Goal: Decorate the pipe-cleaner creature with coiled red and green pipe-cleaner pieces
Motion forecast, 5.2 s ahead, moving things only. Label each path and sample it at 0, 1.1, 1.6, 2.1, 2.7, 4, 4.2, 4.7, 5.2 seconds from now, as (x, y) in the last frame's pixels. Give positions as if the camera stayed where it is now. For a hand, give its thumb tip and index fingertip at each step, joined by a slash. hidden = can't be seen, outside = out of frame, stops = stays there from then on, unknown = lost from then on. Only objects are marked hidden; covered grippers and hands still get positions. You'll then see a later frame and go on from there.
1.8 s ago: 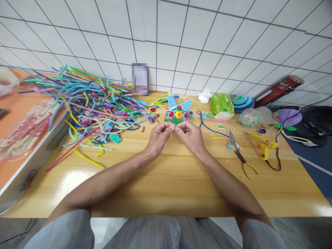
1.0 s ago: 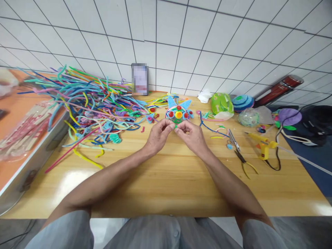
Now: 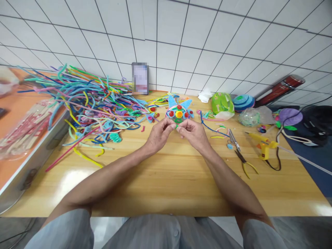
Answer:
right hand: (176, 128)/(179, 130) (179, 127)/(179, 129) (179, 128)/(180, 131) (178, 125)/(181, 129) (177, 123)/(178, 126) (174, 128)/(173, 126) (173, 128)/(174, 126) (177, 127)/(178, 127) (179, 128)/(178, 124)

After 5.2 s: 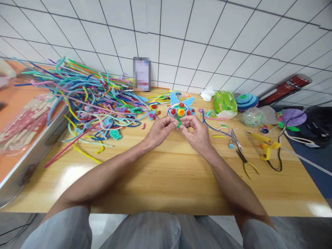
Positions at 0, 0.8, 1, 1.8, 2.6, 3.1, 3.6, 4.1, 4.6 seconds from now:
small green pipe-cleaner coil: (179, 124) (175, 124) (175, 124) (178, 124) (176, 123) (180, 128) (183, 138) stops
left hand: (181, 122)/(177, 129) (177, 120)/(172, 127) (177, 121)/(172, 127) (177, 124)/(174, 128) (176, 124)/(173, 128) (180, 127)/(176, 132) (182, 139)/(180, 142) stops
right hand: (181, 126)/(181, 122) (176, 127)/(174, 124) (175, 127)/(174, 124) (178, 126)/(179, 120) (176, 126)/(177, 122) (180, 129)/(179, 125) (184, 140)/(183, 134) (183, 140)/(183, 136) (184, 138)/(185, 140)

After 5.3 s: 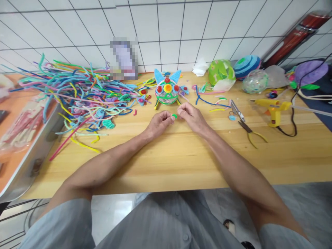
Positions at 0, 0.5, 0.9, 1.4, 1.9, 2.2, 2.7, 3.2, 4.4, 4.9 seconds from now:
yellow hot glue gun: (274, 108) (274, 108) (274, 108) (274, 108) (274, 108) (274, 108) (274, 108) (274, 108) hidden (273, 98)
left hand: (177, 117)/(171, 122) (176, 121)/(175, 115) (173, 119)/(173, 117) (176, 117)/(172, 120) (175, 115)/(170, 118) (174, 117)/(171, 119) (173, 114)/(170, 118) (175, 115)/(171, 119) stops

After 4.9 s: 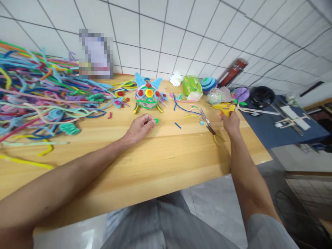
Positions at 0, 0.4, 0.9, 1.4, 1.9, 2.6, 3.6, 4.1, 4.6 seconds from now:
yellow hot glue gun: (226, 109) (184, 109) (183, 114) (183, 115) (183, 116) (184, 116) (186, 112) (245, 93) (229, 113)
right hand: (221, 114)/(223, 112) (178, 116)/(185, 115) (178, 120)/(183, 124) (179, 122)/(184, 125) (179, 122)/(184, 126) (180, 123)/(185, 127) (179, 120)/(184, 123) (229, 96)/(230, 99) (225, 119)/(227, 119)

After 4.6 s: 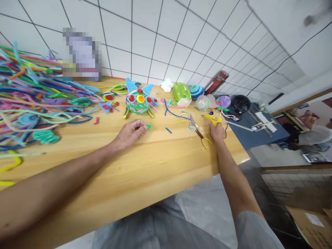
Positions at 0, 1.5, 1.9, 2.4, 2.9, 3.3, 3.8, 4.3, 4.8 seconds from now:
yellow hot glue gun: (214, 119) (207, 118) stops
right hand: (211, 124)/(213, 124) (158, 129)/(156, 126) (153, 134)/(151, 125) (153, 135)/(150, 127) stops

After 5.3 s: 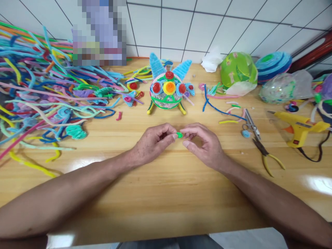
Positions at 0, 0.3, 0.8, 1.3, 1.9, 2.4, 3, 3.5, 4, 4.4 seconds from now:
right hand: (183, 141)/(179, 134) (184, 141)/(179, 134) (184, 141)/(180, 134) (184, 141)/(180, 134) (184, 141)/(179, 134) (184, 141)/(179, 134) (184, 140)/(179, 135) (184, 138)/(180, 136) stops

